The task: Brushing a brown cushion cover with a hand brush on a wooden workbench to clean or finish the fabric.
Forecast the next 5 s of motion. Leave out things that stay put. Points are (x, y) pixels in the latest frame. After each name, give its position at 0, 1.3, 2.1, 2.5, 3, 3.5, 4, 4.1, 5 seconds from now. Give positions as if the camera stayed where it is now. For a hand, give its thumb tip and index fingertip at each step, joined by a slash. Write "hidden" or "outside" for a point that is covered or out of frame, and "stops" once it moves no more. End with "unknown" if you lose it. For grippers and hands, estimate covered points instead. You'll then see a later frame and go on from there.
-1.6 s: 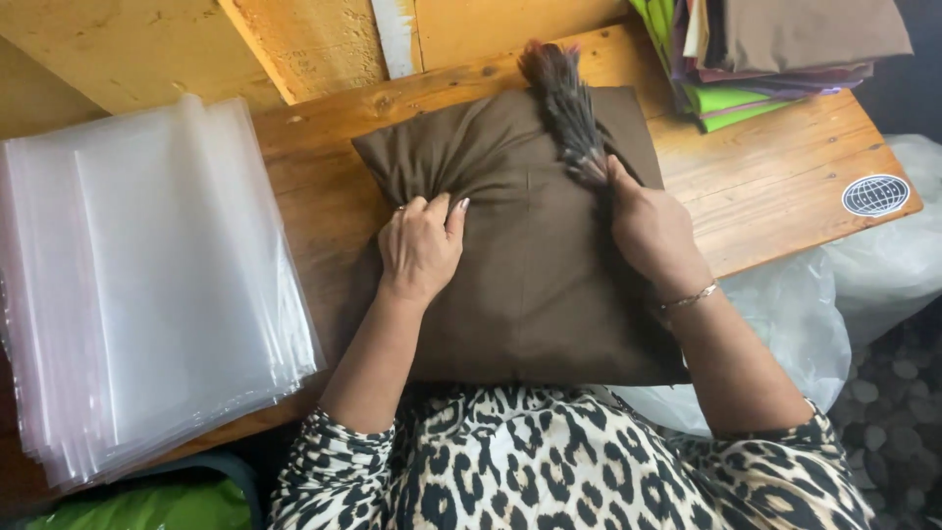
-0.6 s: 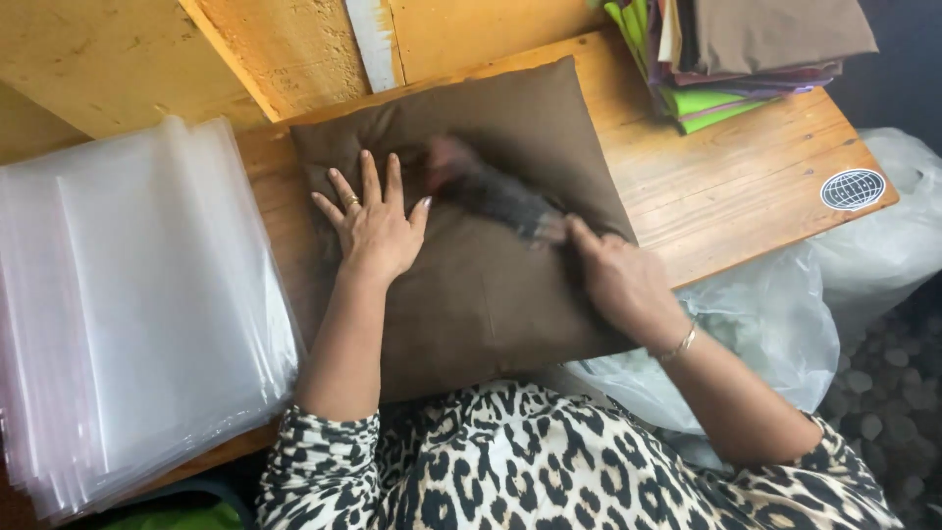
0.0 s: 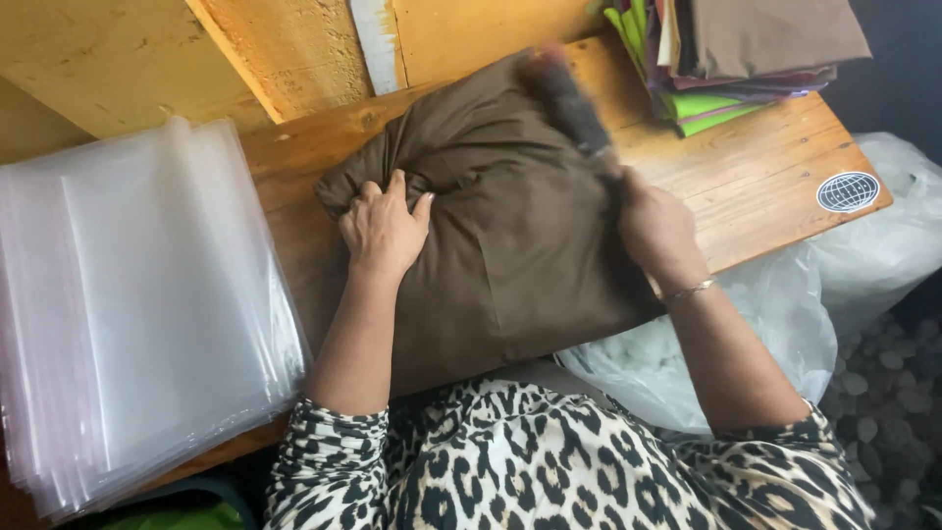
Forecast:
brown cushion: (483, 228) (455, 204) (493, 179) (494, 181) (487, 180) (492, 183) (490, 221) (490, 221) (470, 176)
dark feather hand brush: (603, 155) (645, 185) (500, 269) (650, 194) (658, 189) (634, 137) (666, 129) (659, 136) (659, 136)
left hand: (429, 201)/(398, 177) (405, 198)/(358, 166) (428, 245)/(417, 234) (461, 226)/(432, 210) (483, 259)/(443, 195) (490, 270)/(443, 197) (386, 208)/(342, 183) (375, 191)/(311, 171) (319, 230)/(358, 225)
right hand: (631, 199)/(621, 173) (662, 213)/(655, 192) (565, 323)/(528, 269) (677, 241)/(663, 209) (685, 216)/(666, 196) (653, 160)/(636, 149) (640, 140)/(648, 133) (611, 132)/(619, 125) (678, 132)/(662, 127)

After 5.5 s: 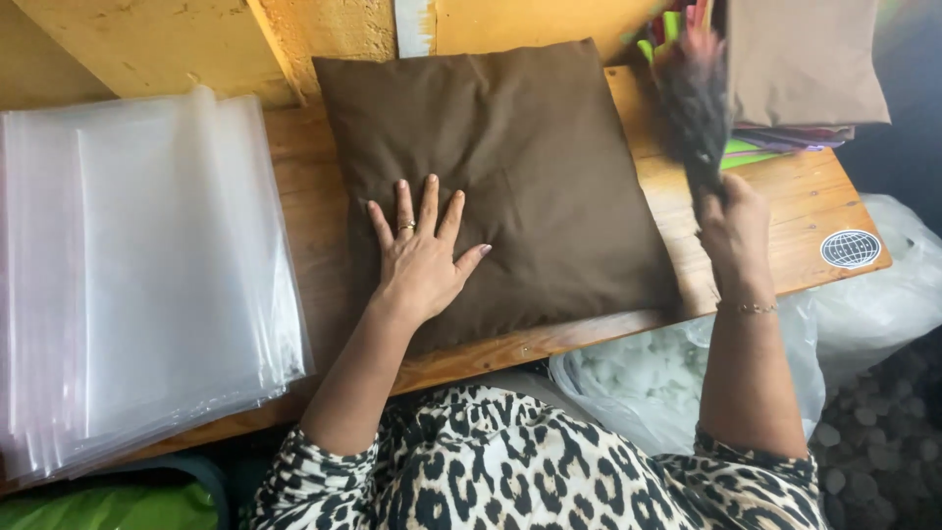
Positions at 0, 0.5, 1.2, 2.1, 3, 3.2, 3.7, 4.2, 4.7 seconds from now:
brown cushion: (493, 191) (491, 186) (494, 194) (491, 197) (501, 229) (507, 242) (498, 235) stops
dark feather hand brush: (706, 169) (463, 197) (453, 205) (593, 144) (476, 320) (580, 164) (491, 231) (539, 220) (547, 218)
left hand: (485, 249)/(457, 197) (474, 235)/(427, 181) (507, 252)/(487, 231) (515, 275)/(471, 202) (517, 305)/(509, 239) (532, 294)/(510, 232) (520, 292)/(458, 203) (502, 282)/(447, 197) (500, 270)/(448, 195)
right hand: (704, 186)/(699, 190) (492, 219)/(469, 193) (473, 227)/(461, 211) (599, 150)/(593, 125) (496, 313)/(486, 311) (591, 168)/(585, 173) (505, 246)/(511, 248) (564, 239)/(564, 237) (566, 240)/(563, 230)

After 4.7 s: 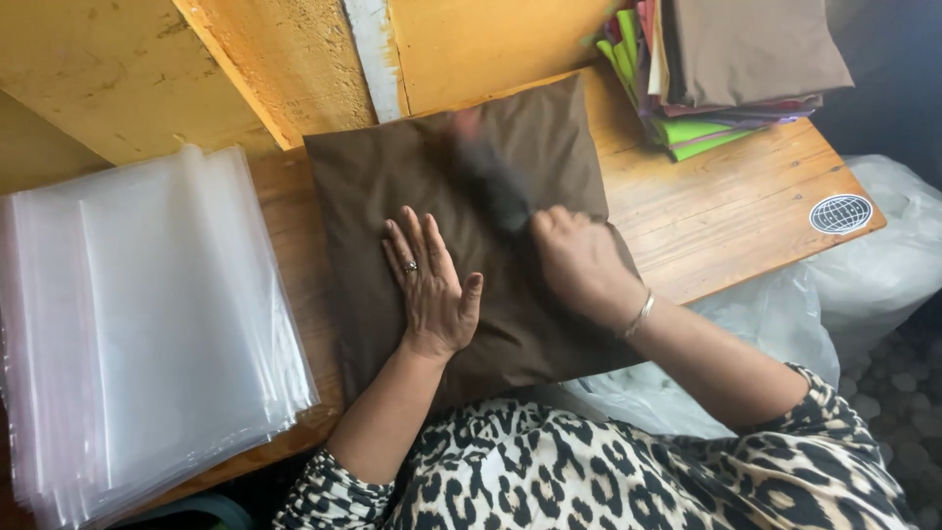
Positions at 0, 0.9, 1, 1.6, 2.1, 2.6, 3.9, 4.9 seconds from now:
brown cushion: (477, 243) (478, 248) (475, 247) (472, 249) (498, 236) (492, 230) stops
dark feather hand brush: (525, 225) (533, 210) (586, 183) (605, 201) (594, 188) (519, 154) (556, 139) (502, 259)
left hand: (484, 282)/(427, 216) (488, 271)/(443, 232) (487, 270)/(447, 232) (477, 270)/(441, 240) (464, 199)/(433, 167) (465, 212)/(419, 157) (456, 215)/(405, 160) (458, 212)/(409, 163)
right hand: (551, 243)/(547, 235) (554, 238)/(552, 228) (599, 200)/(598, 196) (617, 223)/(617, 219) (607, 215)/(608, 209) (532, 179)/(531, 173) (570, 156)/(568, 156) (525, 283)/(525, 280)

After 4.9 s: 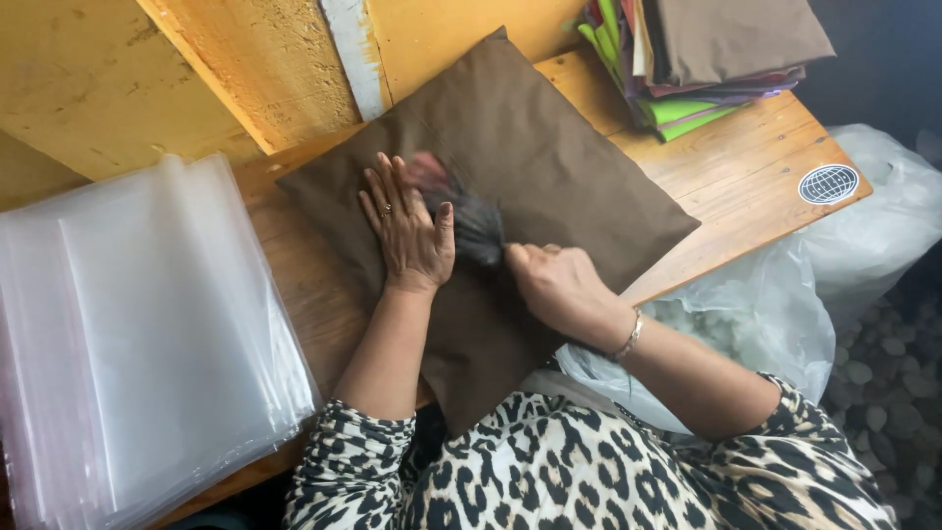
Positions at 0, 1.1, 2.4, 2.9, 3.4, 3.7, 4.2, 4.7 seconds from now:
brown cushion: (486, 221) (476, 225) (480, 239) (481, 236) (478, 236) (479, 229) (488, 226) (488, 225)
dark feather hand brush: (497, 250) (649, 181) (535, 220) (508, 252) (585, 136) (498, 197) (441, 233) (432, 202)
left hand: (451, 206)/(397, 160) (470, 208)/(419, 172) (501, 301)/(466, 214) (455, 222)/(390, 178) (479, 244)/(406, 189) (466, 239)/(391, 191) stops
right hand: (523, 273)/(522, 270) (655, 195)/(666, 193) (560, 231)/(575, 148) (555, 283)/(536, 246) (613, 165)/(603, 143) (546, 207)/(526, 194) (479, 237)/(451, 234) (463, 216)/(455, 216)

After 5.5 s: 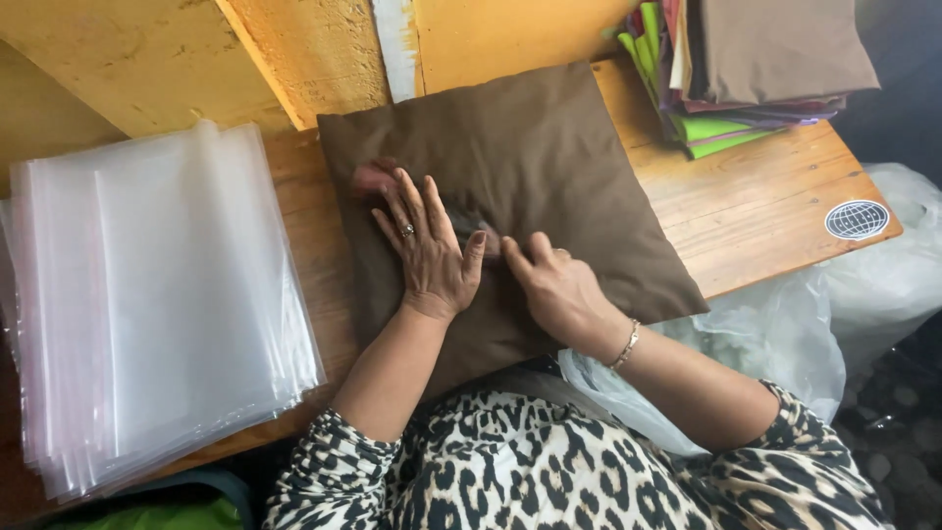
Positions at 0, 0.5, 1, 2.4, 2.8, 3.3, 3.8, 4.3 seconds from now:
brown cushion: (500, 221) (496, 225) (497, 227) (491, 230) (495, 223) (498, 226) (486, 255) (469, 248)
dark feather hand brush: (483, 238) (607, 158) (654, 180) (650, 210) (500, 263) (649, 151) (667, 152) (667, 152)
left hand: (485, 232)/(427, 180) (492, 235)/(458, 196) (489, 242)/(456, 200) (491, 242)/(457, 200) (495, 239)/(464, 201) (489, 249)/(453, 203) (507, 265)/(474, 213) (493, 207)/(485, 182)
right hand: (535, 281)/(509, 244) (624, 212)/(629, 186) (677, 200)/(666, 201) (677, 245)/(666, 229) (561, 288)/(530, 259) (662, 166)/(652, 160) (595, 181)/(590, 155) (520, 201)/(517, 165)

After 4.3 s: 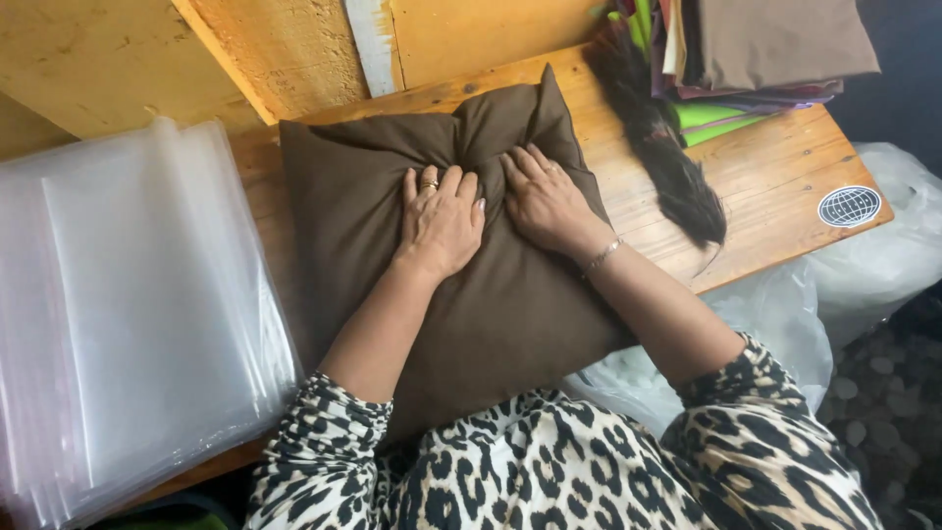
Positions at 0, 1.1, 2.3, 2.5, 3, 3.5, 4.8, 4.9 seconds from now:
dark feather hand brush: (658, 144) (658, 144) (658, 144) (658, 144) (658, 144) (647, 143) (555, 141) (503, 161)
left hand: (481, 206)/(471, 178) (476, 192)/(460, 144) (487, 193)/(462, 143) (493, 193)/(467, 143) (470, 175)/(436, 134) (412, 165)/(381, 123) (409, 186)/(368, 119) (409, 187)/(368, 115)
right hand: (508, 198)/(505, 159) (500, 207)/(505, 143) (520, 278)/(539, 232) (512, 249)/(527, 209) (529, 223)/(540, 193) (652, 187)/(660, 154) (575, 170)/(569, 149) (524, 196)/(507, 167)

